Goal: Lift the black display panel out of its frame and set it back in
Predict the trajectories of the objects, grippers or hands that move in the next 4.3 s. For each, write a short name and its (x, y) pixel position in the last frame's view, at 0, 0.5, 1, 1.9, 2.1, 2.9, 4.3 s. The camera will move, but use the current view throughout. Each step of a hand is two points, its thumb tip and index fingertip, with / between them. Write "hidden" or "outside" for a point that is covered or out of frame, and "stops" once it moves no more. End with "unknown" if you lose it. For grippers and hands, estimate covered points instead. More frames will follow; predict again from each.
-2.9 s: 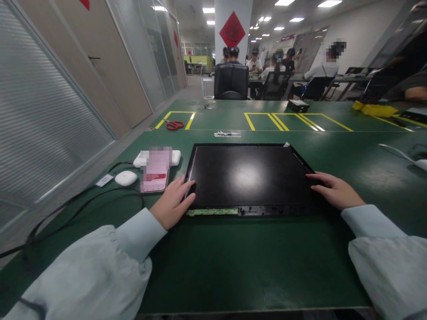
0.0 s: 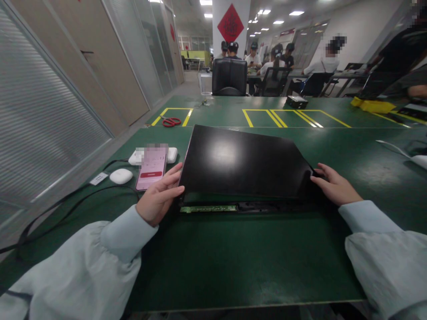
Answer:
black display panel: (244, 161) (253, 154) (274, 152) (357, 149) (356, 149) (355, 151) (341, 152)
left hand: (187, 188)/(190, 171) (185, 186)/(188, 167) (186, 186)/(192, 169) (194, 196)/(193, 176) (194, 196)/(193, 178) (195, 198)/(195, 182) (194, 200)/(195, 184)
right hand: (309, 176)/(312, 165) (325, 172)/(325, 162) (365, 167)/(347, 157) (379, 169)/(390, 161) unknown

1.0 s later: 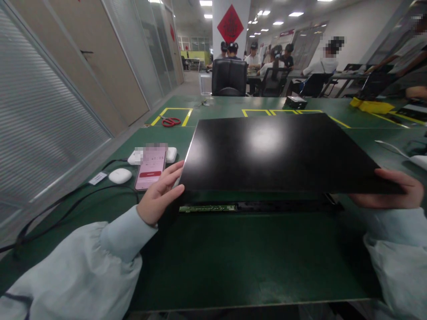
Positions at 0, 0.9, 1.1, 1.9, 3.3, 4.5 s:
black display panel: (274, 152) (355, 149) (355, 149) (354, 151) (340, 152) (337, 152)
left hand: (185, 186)/(191, 168) (193, 195)/(192, 176) (193, 196)/(192, 178) (194, 198)/(194, 181) (193, 199)/(194, 184) (192, 201)/(197, 191)
right hand: (363, 167)/(346, 157) (377, 169)/(388, 161) unknown

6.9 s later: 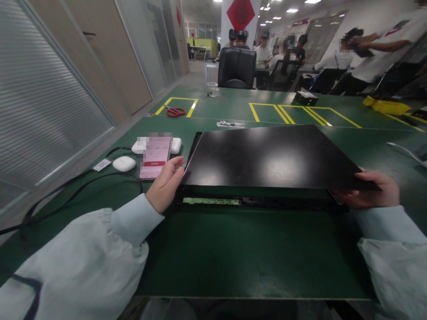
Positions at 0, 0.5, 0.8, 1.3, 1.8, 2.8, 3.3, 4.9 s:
left hand: (183, 168)/(184, 158) (186, 169)/(188, 162) (186, 169)/(190, 164) (187, 169)/(192, 165) (187, 170)/(193, 166) stops

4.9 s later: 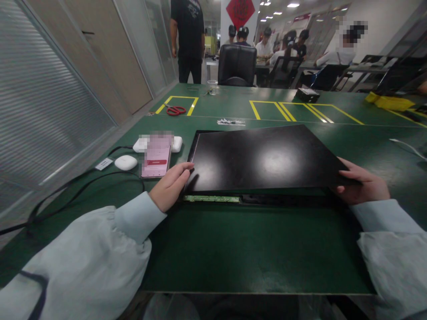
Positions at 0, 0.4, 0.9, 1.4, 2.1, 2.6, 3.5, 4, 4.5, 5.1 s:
black display panel: (262, 157) (262, 158) (262, 158) (261, 158) (257, 160) (255, 162) stops
left hand: (189, 170)/(195, 167) (189, 170)/(194, 167) (189, 170)/(195, 167) (189, 170)/(195, 167) (190, 171)/(195, 167) (190, 172)/(194, 168) (187, 175)/(192, 169) (190, 179)/(193, 169) stops
right hand: (337, 173)/(326, 161) (336, 174)/(326, 161) (336, 173)/(326, 160) (337, 174)/(325, 161) (327, 176)/(327, 162) (335, 171)/(333, 163) (335, 170)/(335, 159) (331, 171)/(330, 161) (327, 172)/(329, 161) (323, 174)/(324, 163)

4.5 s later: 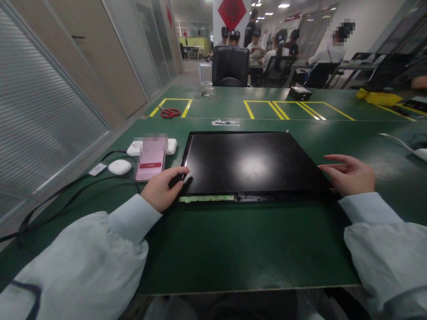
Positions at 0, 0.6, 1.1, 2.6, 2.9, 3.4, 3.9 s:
left hand: (185, 182)/(189, 172) (185, 182)/(189, 173) (185, 182)/(190, 174) (184, 182)/(189, 169) (182, 181)/(186, 168) (184, 177)/(182, 159) (176, 182)/(173, 153)
right hand: (320, 168)/(322, 157) (317, 170)/(317, 160) (318, 167)/(313, 161) (311, 175)/(306, 166) stops

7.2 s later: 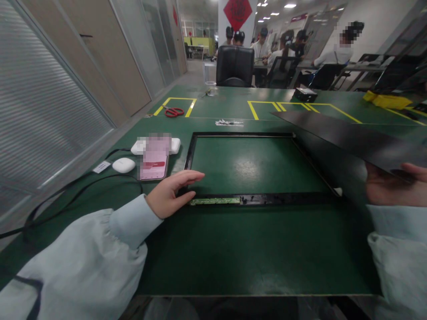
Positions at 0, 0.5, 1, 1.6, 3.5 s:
black display panel: (357, 140) (370, 149) (361, 150) (358, 149) (352, 149)
left hand: (195, 193)/(206, 177) (198, 198)/(208, 181) (194, 197)/(208, 184) (195, 198)/(211, 189) (206, 216)/(222, 202)
right hand: (405, 166)/(423, 147) (394, 168)/(409, 162) (367, 173)/(378, 169) (360, 173)/(372, 168) (355, 170)/(364, 165)

